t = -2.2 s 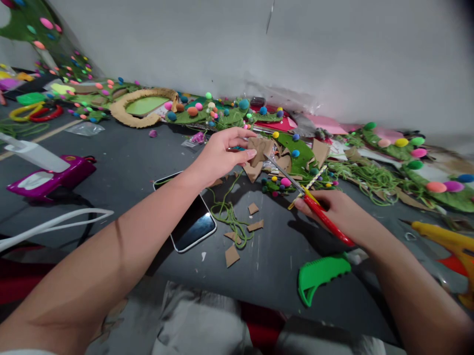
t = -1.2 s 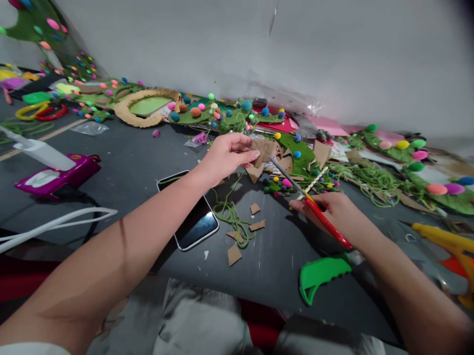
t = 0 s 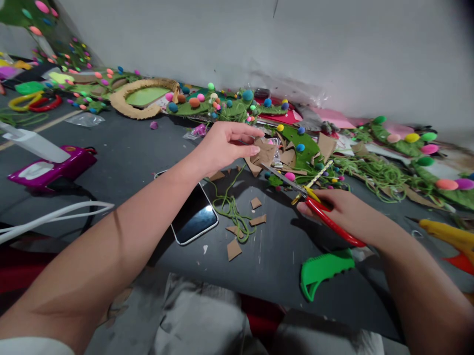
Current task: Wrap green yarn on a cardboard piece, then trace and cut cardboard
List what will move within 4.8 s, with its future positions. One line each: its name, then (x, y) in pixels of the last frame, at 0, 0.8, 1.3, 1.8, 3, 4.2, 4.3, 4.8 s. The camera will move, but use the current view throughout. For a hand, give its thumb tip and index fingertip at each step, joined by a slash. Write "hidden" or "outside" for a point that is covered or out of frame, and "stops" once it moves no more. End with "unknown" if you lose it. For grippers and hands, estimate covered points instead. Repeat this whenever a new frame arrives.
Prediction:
red and yellow handled scissors: (310, 197) (309, 198) hidden hidden (315, 177) (310, 184) (309, 184) (320, 175)
small brown cardboard star cutout: (264, 152) (264, 154) (259, 152) (268, 150) (270, 141) (275, 146) stops
left hand: (260, 153)/(264, 137) (259, 154)/(265, 141) (253, 151)/(259, 139) (268, 157)/(270, 149) (269, 148)/(267, 142) (277, 157)/(270, 150) (278, 157)/(270, 150) (276, 154)/(274, 147)

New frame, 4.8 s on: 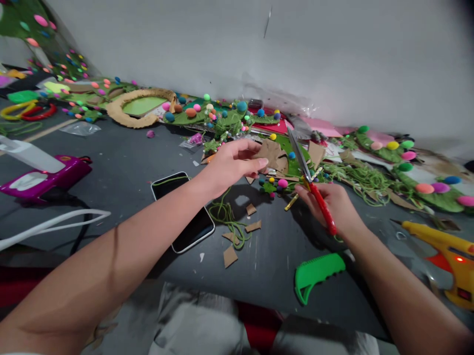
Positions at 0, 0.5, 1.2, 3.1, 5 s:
red and yellow handled scissors: (310, 182) (306, 190) (301, 195) (303, 198) (303, 201)
small brown cardboard star cutout: (270, 156) (258, 146) (259, 148) (259, 152) (252, 156)
left hand: (270, 163)/(267, 157) (255, 151)/(250, 141) (255, 150)/(255, 139) (254, 152)/(253, 144) (249, 157)/(250, 145)
right hand: (290, 190)/(314, 207) (289, 200)/(308, 212) (284, 205)/(307, 215) (285, 207)/(309, 219) (291, 215)/(304, 218)

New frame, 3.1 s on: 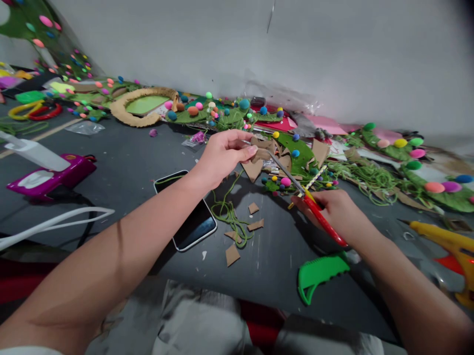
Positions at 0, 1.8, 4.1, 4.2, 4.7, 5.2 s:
left hand: (256, 150)/(255, 141) (251, 155)/(252, 142) (253, 152)/(249, 145) (254, 151)/(249, 146) (259, 157)/(259, 149) (263, 160)/(261, 155)
right hand: (288, 205)/(312, 218) (294, 214)/(307, 217) (292, 202)/(312, 214) (291, 203)/(311, 214) (289, 203)/(315, 213) (288, 200)/(320, 213)

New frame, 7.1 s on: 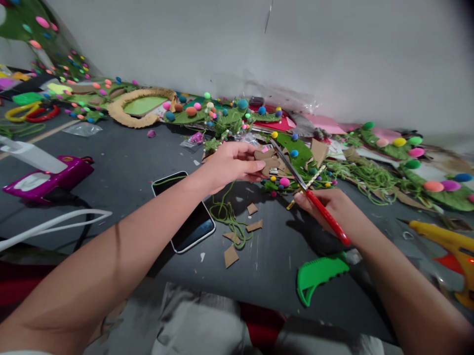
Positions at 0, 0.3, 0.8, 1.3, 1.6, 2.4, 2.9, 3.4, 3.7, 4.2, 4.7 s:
red and yellow handled scissors: (307, 191) (308, 188) (307, 196) (306, 200) stops
small brown cardboard star cutout: (267, 161) (266, 157) (252, 148) (253, 150) (254, 151) stops
left hand: (268, 164)/(266, 163) (263, 158)/(264, 155) (251, 148)/(249, 140) (249, 149)/(252, 142) (249, 152)/(254, 144) (250, 154)/(255, 147) (251, 155)/(255, 149) (250, 156)/(254, 151) (248, 153)/(251, 148) (250, 153)/(251, 151) (250, 153)/(252, 152)
right hand: (289, 197)/(317, 212) (288, 199)/(319, 211) (293, 211)/(315, 216) (292, 217)/(311, 219) (292, 215)/(313, 219) (289, 214)/(309, 220) (290, 215)/(308, 221) (291, 217)/(317, 226) (291, 215)/(317, 225) (291, 214)/(317, 222) (292, 214)/(318, 222)

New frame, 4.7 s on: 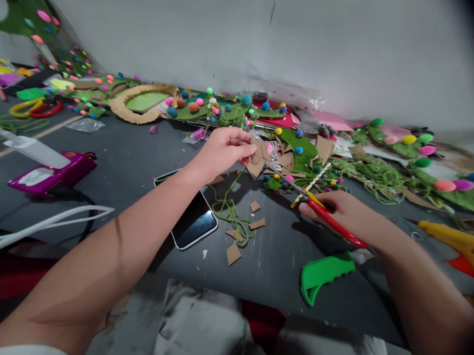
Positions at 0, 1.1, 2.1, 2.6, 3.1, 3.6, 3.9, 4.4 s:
red and yellow handled scissors: (310, 199) (312, 199) (343, 165) (344, 165) (350, 161) (345, 161) (349, 159) (324, 170)
small brown cardboard star cutout: (258, 151) (258, 152) (268, 165) (283, 177) (286, 178) (287, 179) (288, 177) (281, 159)
left hand: (254, 149)/(256, 148) (254, 152)/(256, 151) (268, 163)/(267, 155) (278, 179)/(275, 167) (281, 180)/(275, 170) (286, 183)/(276, 174) (287, 179)/(272, 172) (284, 161)/(279, 148)
right hand: (296, 212)/(322, 220) (293, 210)/(318, 222) (305, 174)/(311, 192) (291, 182)/(316, 190) (292, 182)/(318, 190) (296, 180)/(315, 186) (298, 178)/(318, 183) (297, 183)/(321, 200)

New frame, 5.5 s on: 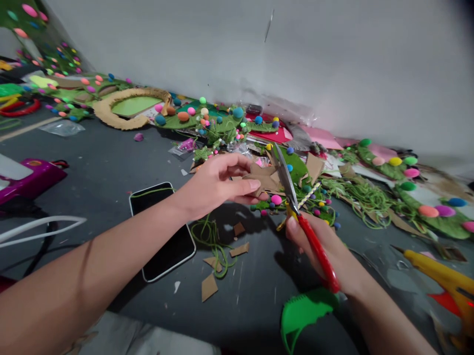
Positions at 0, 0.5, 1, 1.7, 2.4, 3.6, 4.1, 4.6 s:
red and yellow handled scissors: (298, 213) (299, 216) (298, 216) (296, 215) (297, 215) (292, 220) stops
right hand: (282, 219)/(294, 238) (286, 224)/(295, 243) (284, 223)/(295, 242) (275, 220)/(301, 240) (278, 224)/(300, 240) (272, 230)/(294, 244) (275, 230)/(294, 244) (271, 231)/(297, 242)

